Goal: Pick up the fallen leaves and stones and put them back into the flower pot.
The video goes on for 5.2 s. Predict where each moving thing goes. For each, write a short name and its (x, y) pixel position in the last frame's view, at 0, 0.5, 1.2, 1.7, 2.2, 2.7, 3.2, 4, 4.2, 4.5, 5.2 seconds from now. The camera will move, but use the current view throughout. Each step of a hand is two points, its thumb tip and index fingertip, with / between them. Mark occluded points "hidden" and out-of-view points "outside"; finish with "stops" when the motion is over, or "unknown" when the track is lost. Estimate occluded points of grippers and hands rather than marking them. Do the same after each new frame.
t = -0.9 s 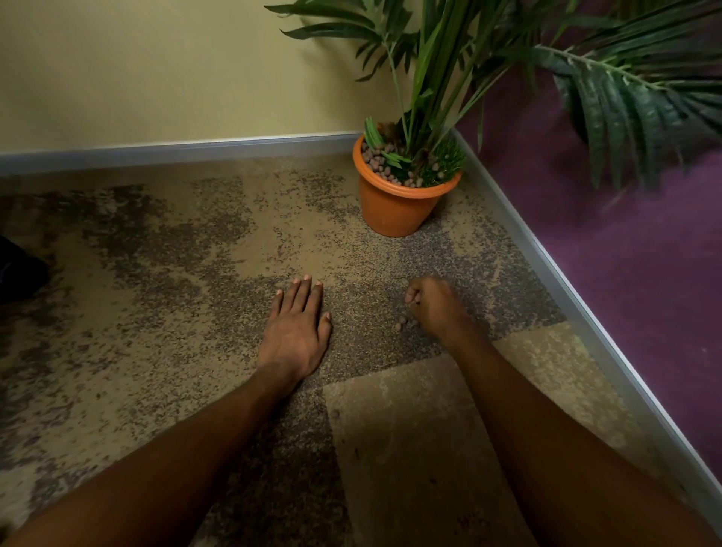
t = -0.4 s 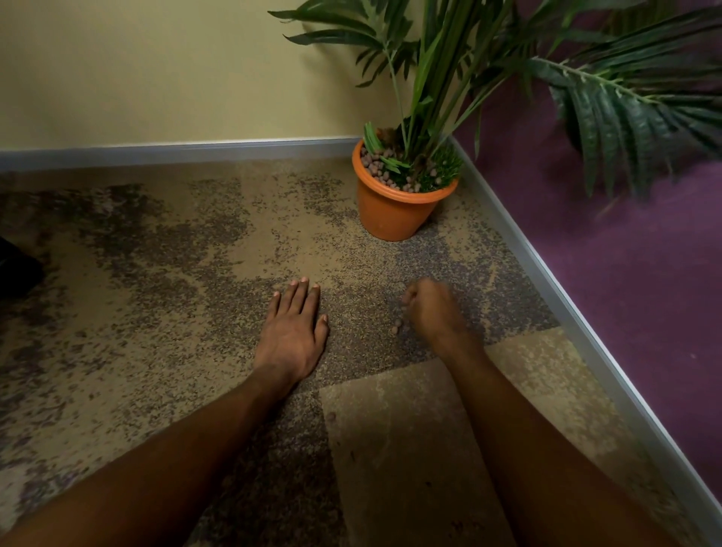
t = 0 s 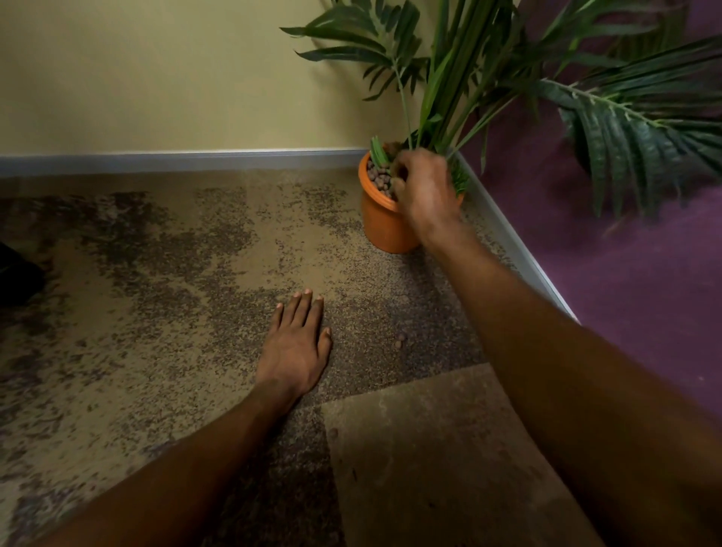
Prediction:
small brown stones: (400, 342) (400, 342) (400, 342) (400, 342) (401, 340) (401, 338) (412, 246) hidden hidden hidden hidden
right hand: (405, 171)/(396, 176) (397, 150)/(397, 148) (399, 159)/(396, 151) (398, 163)/(396, 150) (378, 268)/(379, 259) (399, 344)/(397, 327) (417, 242)/(411, 238) (431, 188)/(425, 180) (423, 195)/(424, 187) (375, 268)/(375, 263) (346, 443)/(343, 438)

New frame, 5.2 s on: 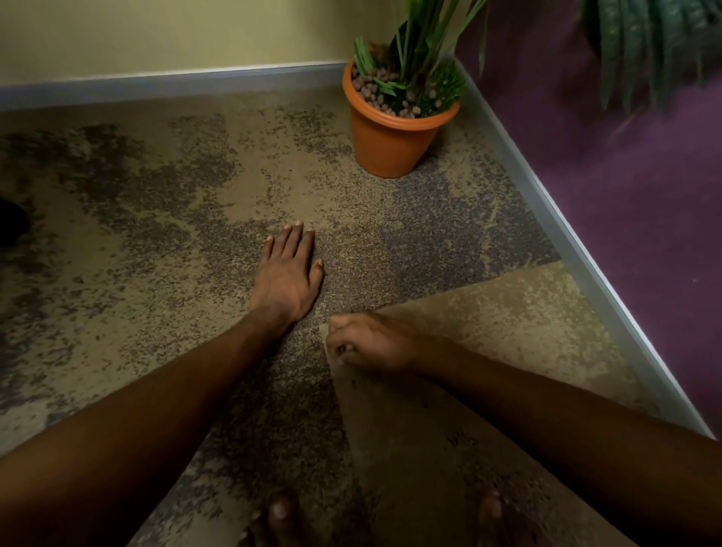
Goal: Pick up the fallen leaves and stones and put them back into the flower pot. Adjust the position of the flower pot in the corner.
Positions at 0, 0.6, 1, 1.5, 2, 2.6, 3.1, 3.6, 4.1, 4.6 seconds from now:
tiny brown stone: (337, 351) (348, 245) (387, 116) hidden hidden hidden hidden hidden hidden hidden
left hand: (317, 258)/(305, 227) (317, 257)/(305, 227) (318, 256)/(305, 226) (317, 257)/(306, 226) (317, 257)/(305, 225) (317, 256)/(306, 224) (335, 149)/(325, 145) (359, 96)/(364, 97) (366, 112)/(368, 111) (326, 117)/(334, 118)
right hand: (344, 357)/(341, 353) (358, 245)/(349, 242) (396, 117)/(392, 110) (418, 86)/(410, 81) (419, 86)/(408, 74) (399, 108)/(398, 85) (454, 113)/(444, 118) (441, 118)/(441, 113) (444, 118)/(449, 118) (455, 114)/(451, 114)

